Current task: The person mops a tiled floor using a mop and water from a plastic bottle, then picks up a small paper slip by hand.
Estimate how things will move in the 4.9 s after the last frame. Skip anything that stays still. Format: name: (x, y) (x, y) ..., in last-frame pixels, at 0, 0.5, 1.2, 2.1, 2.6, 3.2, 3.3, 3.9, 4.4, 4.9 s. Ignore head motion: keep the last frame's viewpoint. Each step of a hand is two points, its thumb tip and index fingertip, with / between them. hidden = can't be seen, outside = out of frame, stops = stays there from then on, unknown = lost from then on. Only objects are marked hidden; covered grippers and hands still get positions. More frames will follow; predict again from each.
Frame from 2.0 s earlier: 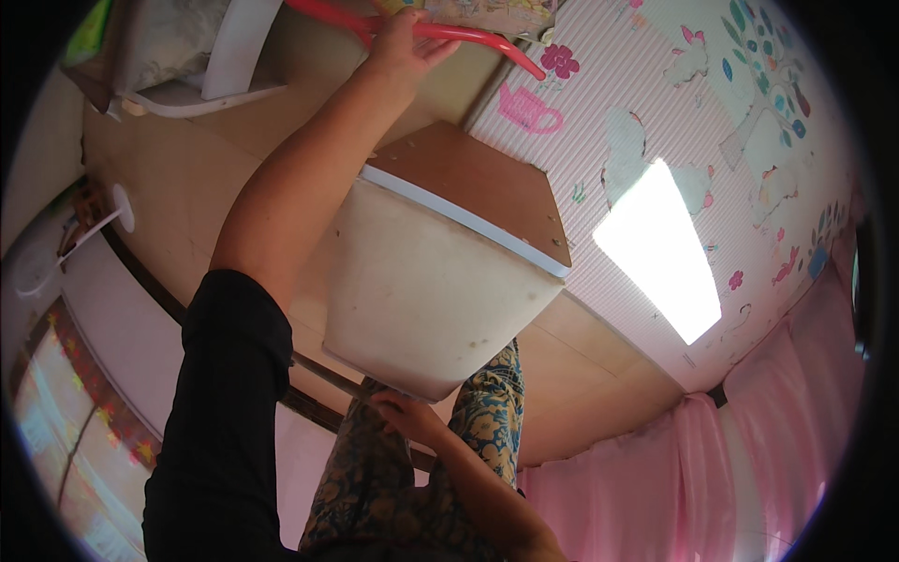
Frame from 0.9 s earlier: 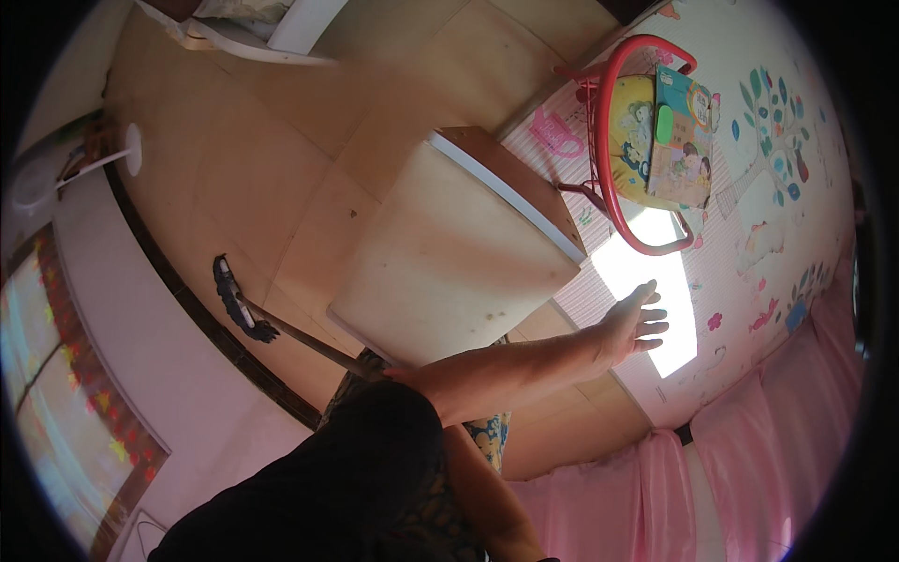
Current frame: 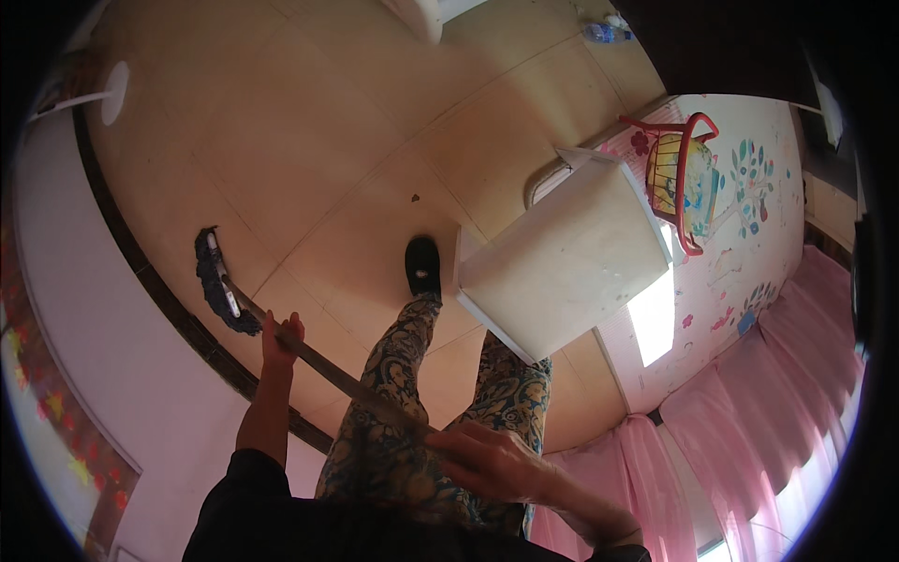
wooden-handled gray mop: (312, 358) (332, 371) (377, 280) (618, 98) (440, 205) (584, 141) (599, 119) (522, 144) (470, 195) (424, 256)
left hand: (267, 317)/(277, 319) (302, 334)/(302, 344) (469, 385)/(466, 398) (602, 133)/(584, 136) (453, 381)/(435, 381) (598, 197)/(585, 200) (591, 157)/(579, 160) (506, 176)/(501, 177) (484, 241)/(473, 249) (429, 341)/(418, 338)
right hand: (451, 468)/(437, 440) (543, 476)/(534, 452) (551, 561)/(555, 553) (385, 510)/(387, 498) (348, 544)/(352, 535) (369, 504)/(370, 493) (382, 486)/(384, 473) (420, 511)/(432, 497) (363, 538)/(377, 528) outside

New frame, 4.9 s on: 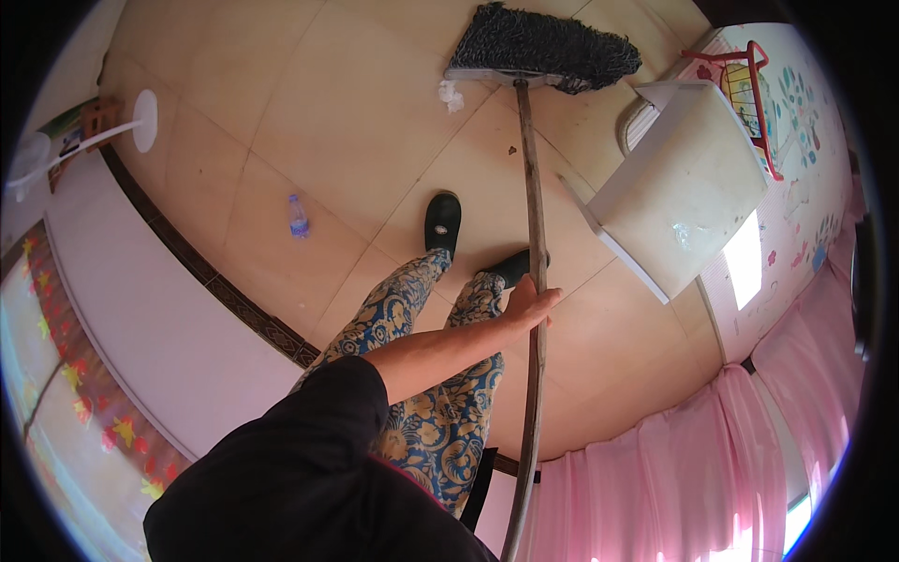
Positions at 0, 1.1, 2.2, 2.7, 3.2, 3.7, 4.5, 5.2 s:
wooden-handled gray mop: (534, 204) (469, 190) (592, 142) (667, 146) (650, 184) (584, 234) (568, 309) (513, 369)
clear plastic bottle with blue label: (298, 216) (298, 216) (298, 216) (255, 173) (297, 151) (507, 160) (530, 252) (551, 292)
left hand: (560, 292)/(544, 292) (523, 340)/(513, 339) (294, 227)/(284, 228) (285, 213)/(270, 199) (295, 228)/(285, 213) (323, 189)/(318, 160) (484, 230)/(507, 180) (518, 286)/(548, 247)
right hand: outside (505, 541)/(512, 533) (691, 408)/(723, 389) (783, 358)/(801, 309) (707, 341)/(722, 305) (553, 337)/(555, 325) (519, 400)/(521, 397) (475, 483)/(478, 482)

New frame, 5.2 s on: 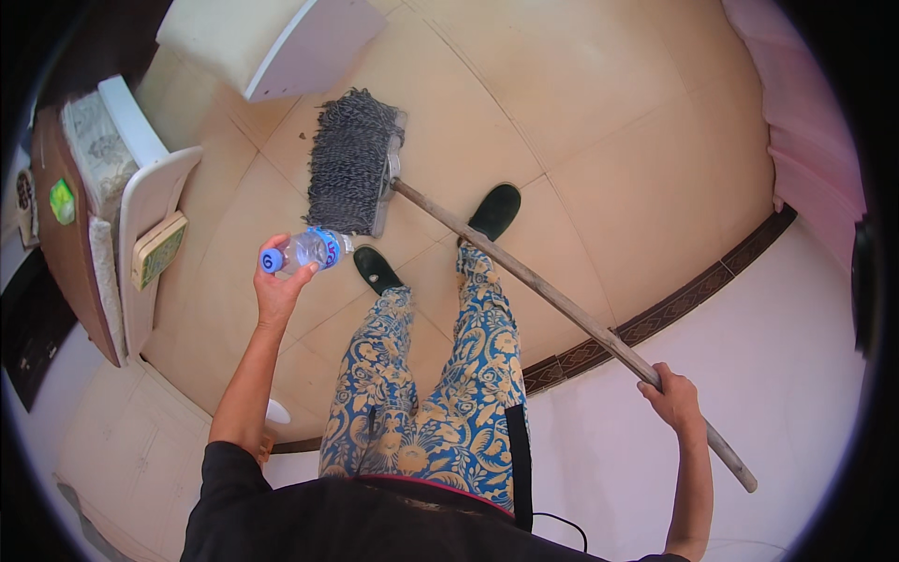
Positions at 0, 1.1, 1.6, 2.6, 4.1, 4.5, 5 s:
wooden-handled gray mop: (499, 256) (480, 322) (468, 302) (438, 289) (436, 243) (382, 231) (297, 241)
clear plastic bottle with blue label: (302, 253) (540, 336) (599, 323) (641, 311) (582, 347) hidden hidden
crumpled white paper: (346, 243) (346, 243) (346, 243) (346, 243) (346, 243) (322, 256) (252, 274)
left hand: (314, 268)/(288, 239) (534, 355)/(566, 334) (498, 367)/(479, 366) (504, 345)/(490, 346) (483, 251)/(490, 263) (405, 214)/(410, 227) (307, 223)/(314, 232)
right hand: (643, 386)/(655, 377) (538, 362)/(560, 347) (602, 343)/(606, 347) (645, 327)/(653, 332) (597, 460)/(603, 431) (529, 388)/(535, 355) (610, 524)/(647, 477)

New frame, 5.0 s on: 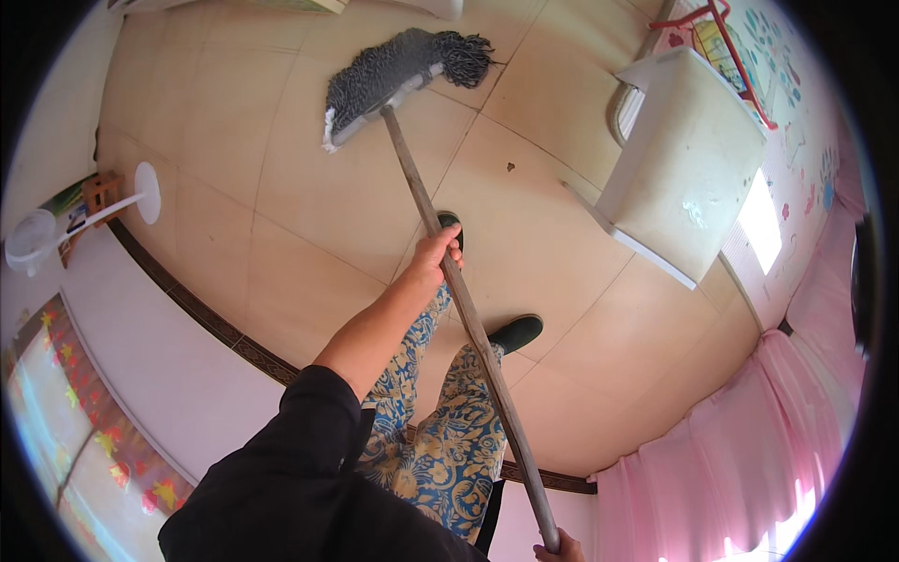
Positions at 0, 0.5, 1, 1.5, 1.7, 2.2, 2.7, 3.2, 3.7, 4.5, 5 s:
wooden-handled gray mop: (427, 214) (315, 228) (362, 222) (392, 212) (422, 286) (422, 286) (422, 286) (408, 264) (432, 322) (418, 334) (469, 322)
red child's chair with yellow seat: (716, 49) (716, 49) (716, 49) (716, 49) (716, 49) (716, 49) (716, 49) (716, 49) (716, 49) outside (604, 9)
white stool with cream cushion: (680, 166) (680, 166) (680, 166) (680, 166) (658, 166) (645, 154) (507, 94) (493, 71) (459, 58) stops
crumpled white paper: (329, 140) (224, 149) stops
left hand: (458, 225)/(451, 235) (305, 177)/(301, 185) (517, 175)/(483, 145) (612, 127)/(602, 139) (609, 121)/(607, 138) (620, 86)/(609, 100) (465, 28)/(470, 53) (384, 15)/(383, 30) (717, 59)/(685, 55) outside outside
right hand: (535, 549)/(543, 537) (409, 381)/(421, 347) (526, 456)/(527, 412) (609, 455)/(591, 442) (626, 376)/(615, 371) (627, 343)/(614, 335) (615, 361)/(601, 360) (615, 367)/(608, 342) (589, 382)/(568, 334) (579, 384)/(556, 341) (624, 365)/(603, 310)

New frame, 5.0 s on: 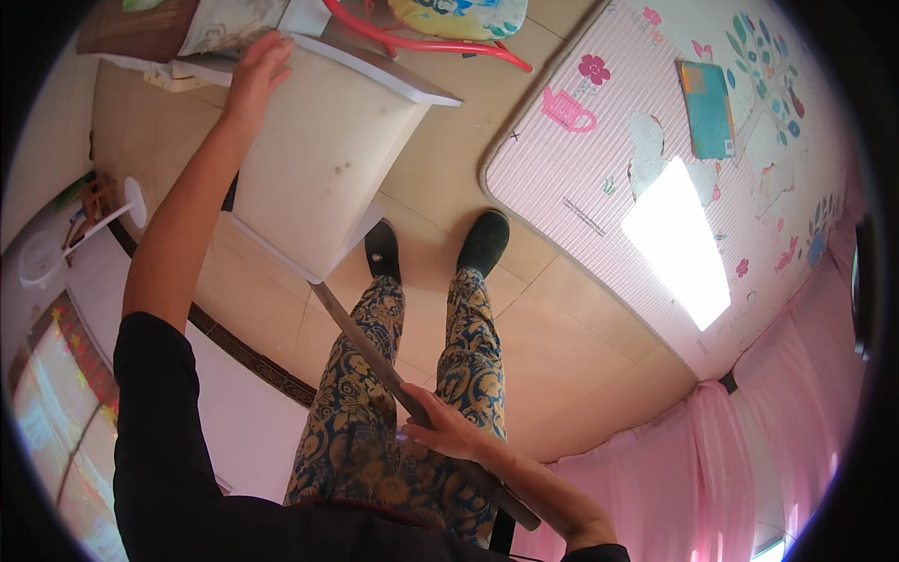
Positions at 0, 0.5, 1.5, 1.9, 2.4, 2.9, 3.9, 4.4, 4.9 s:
wooden-handled gray mop: (365, 351) (373, 286) (403, 328) (502, 321) (548, 255) (458, 346) (482, 354) (494, 207) (494, 344)
left hand: (280, 45)/(275, 38) (313, 257)/(326, 260) (422, 341)/(423, 356) (561, 368)/(555, 381) (598, 246)/(594, 250) (506, 336)/(503, 341) (546, 385)/(540, 389) (520, 246)/(522, 259) (529, 324)/(528, 335)
right hand: (411, 429)/(408, 385) (494, 471)/(500, 434) (646, 486)/(655, 478) (700, 530)/(710, 527) outside outside (758, 505)/(760, 500) unknown

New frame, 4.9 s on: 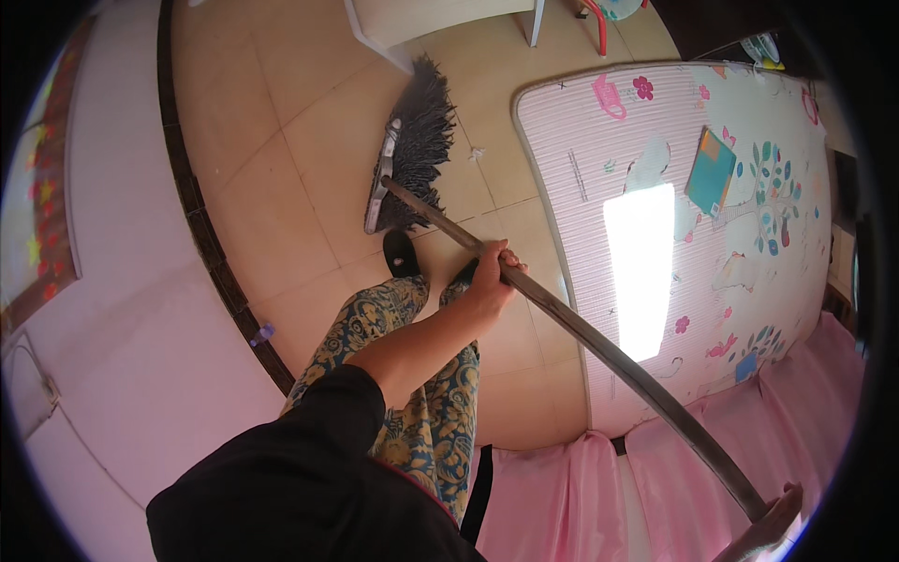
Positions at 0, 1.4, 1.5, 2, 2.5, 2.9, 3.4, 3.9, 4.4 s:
wooden-handled gray mop: (461, 236) (322, 184) (280, 174) (299, 205) (431, 223) (340, 251) (342, 384) (421, 430) (447, 384)
left hand: (504, 238)/(496, 251) (363, 178)/(365, 189) (325, 165)/(328, 175) (326, 197)/(328, 207) (447, 163)/(460, 172) (333, 213)/(344, 210) (374, 342)/(382, 341) (455, 389)/(459, 391) (451, 341)/(458, 343)
right hand: (779, 490)/(792, 477) (619, 507)/(622, 493) (566, 481)/(561, 465) (709, 378)/(696, 372) unknown

